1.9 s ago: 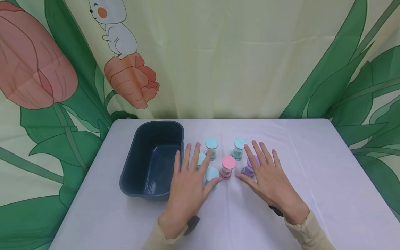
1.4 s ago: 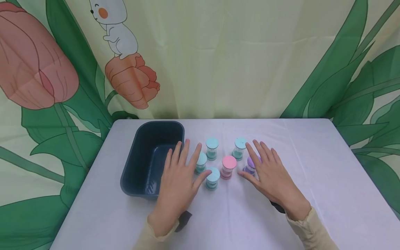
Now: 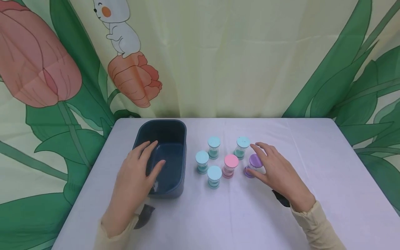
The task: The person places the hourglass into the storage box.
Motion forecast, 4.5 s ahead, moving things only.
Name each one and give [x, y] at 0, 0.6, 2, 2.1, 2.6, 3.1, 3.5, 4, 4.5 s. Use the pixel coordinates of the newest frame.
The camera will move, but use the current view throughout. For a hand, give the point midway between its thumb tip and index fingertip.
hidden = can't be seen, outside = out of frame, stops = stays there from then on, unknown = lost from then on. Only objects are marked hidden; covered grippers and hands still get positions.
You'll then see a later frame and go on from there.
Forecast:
purple hourglass: [253, 165] [253, 165] [254, 165] [254, 165] [255, 164] [256, 155] [256, 150] [254, 145] [243, 138]
left hand: [161, 153] [143, 152] [131, 154] stops
right hand: [252, 160] [254, 160] [254, 164] [255, 164] [257, 161] [259, 154] [259, 149] [256, 143] [245, 135]

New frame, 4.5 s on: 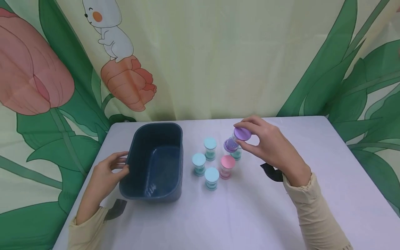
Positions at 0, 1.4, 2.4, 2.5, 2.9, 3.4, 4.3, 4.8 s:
purple hourglass: [238, 139] [203, 130] [177, 130] [174, 131] [164, 132] [157, 136] [152, 139] [153, 140]
right hand: [240, 136] [202, 128] [174, 129] [171, 129] [159, 130] [151, 134] [146, 136] [146, 135]

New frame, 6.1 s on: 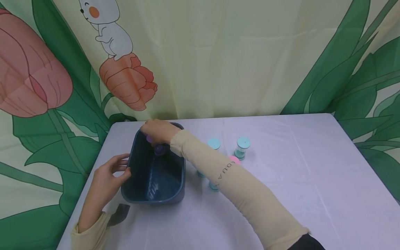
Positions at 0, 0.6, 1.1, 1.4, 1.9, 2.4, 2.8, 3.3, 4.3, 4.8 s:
right hand: [149, 139] [149, 145] [147, 141] [148, 140] [153, 136] [164, 134] [178, 132] [193, 131] [225, 134] [239, 139]

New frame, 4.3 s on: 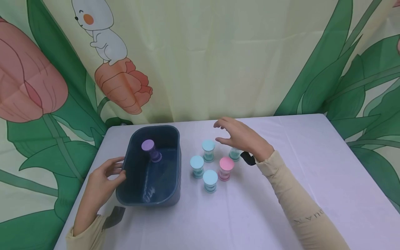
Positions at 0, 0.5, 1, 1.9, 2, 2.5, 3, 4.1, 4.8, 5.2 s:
teal hourglass: [235, 153] [235, 153] [235, 153] [237, 146] [237, 145] [234, 139] [227, 134] [204, 124] [188, 124] [181, 125]
right hand: [218, 135] [232, 140] [238, 144] [237, 144] [237, 143] [235, 138] [229, 133] [207, 122] [190, 120] [182, 121]

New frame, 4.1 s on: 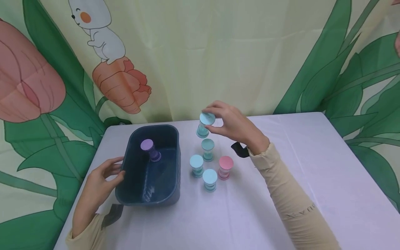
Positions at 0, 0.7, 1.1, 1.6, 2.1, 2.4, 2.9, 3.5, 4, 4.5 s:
teal hourglass: [205, 125] [189, 124] [181, 126] [173, 125] [168, 130] [165, 132] [164, 136] [163, 140] [164, 144] [165, 146]
right hand: [206, 121] [190, 120] [181, 121] [172, 121] [165, 125] [162, 128] [160, 133] [159, 138] [159, 142] [161, 144]

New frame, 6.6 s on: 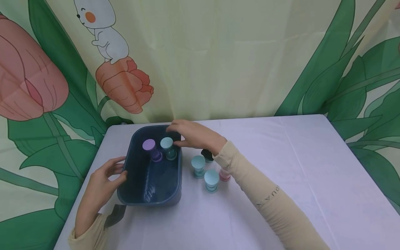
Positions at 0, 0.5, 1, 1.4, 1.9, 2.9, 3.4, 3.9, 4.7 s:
teal hourglass: [208, 159] [208, 159] [208, 159] [208, 159] [208, 159] [210, 150] [209, 150] [208, 146] [203, 140]
right hand: [173, 139] [184, 139] [195, 140] [202, 144] [208, 145] [210, 149] [210, 148] [210, 143] [206, 136]

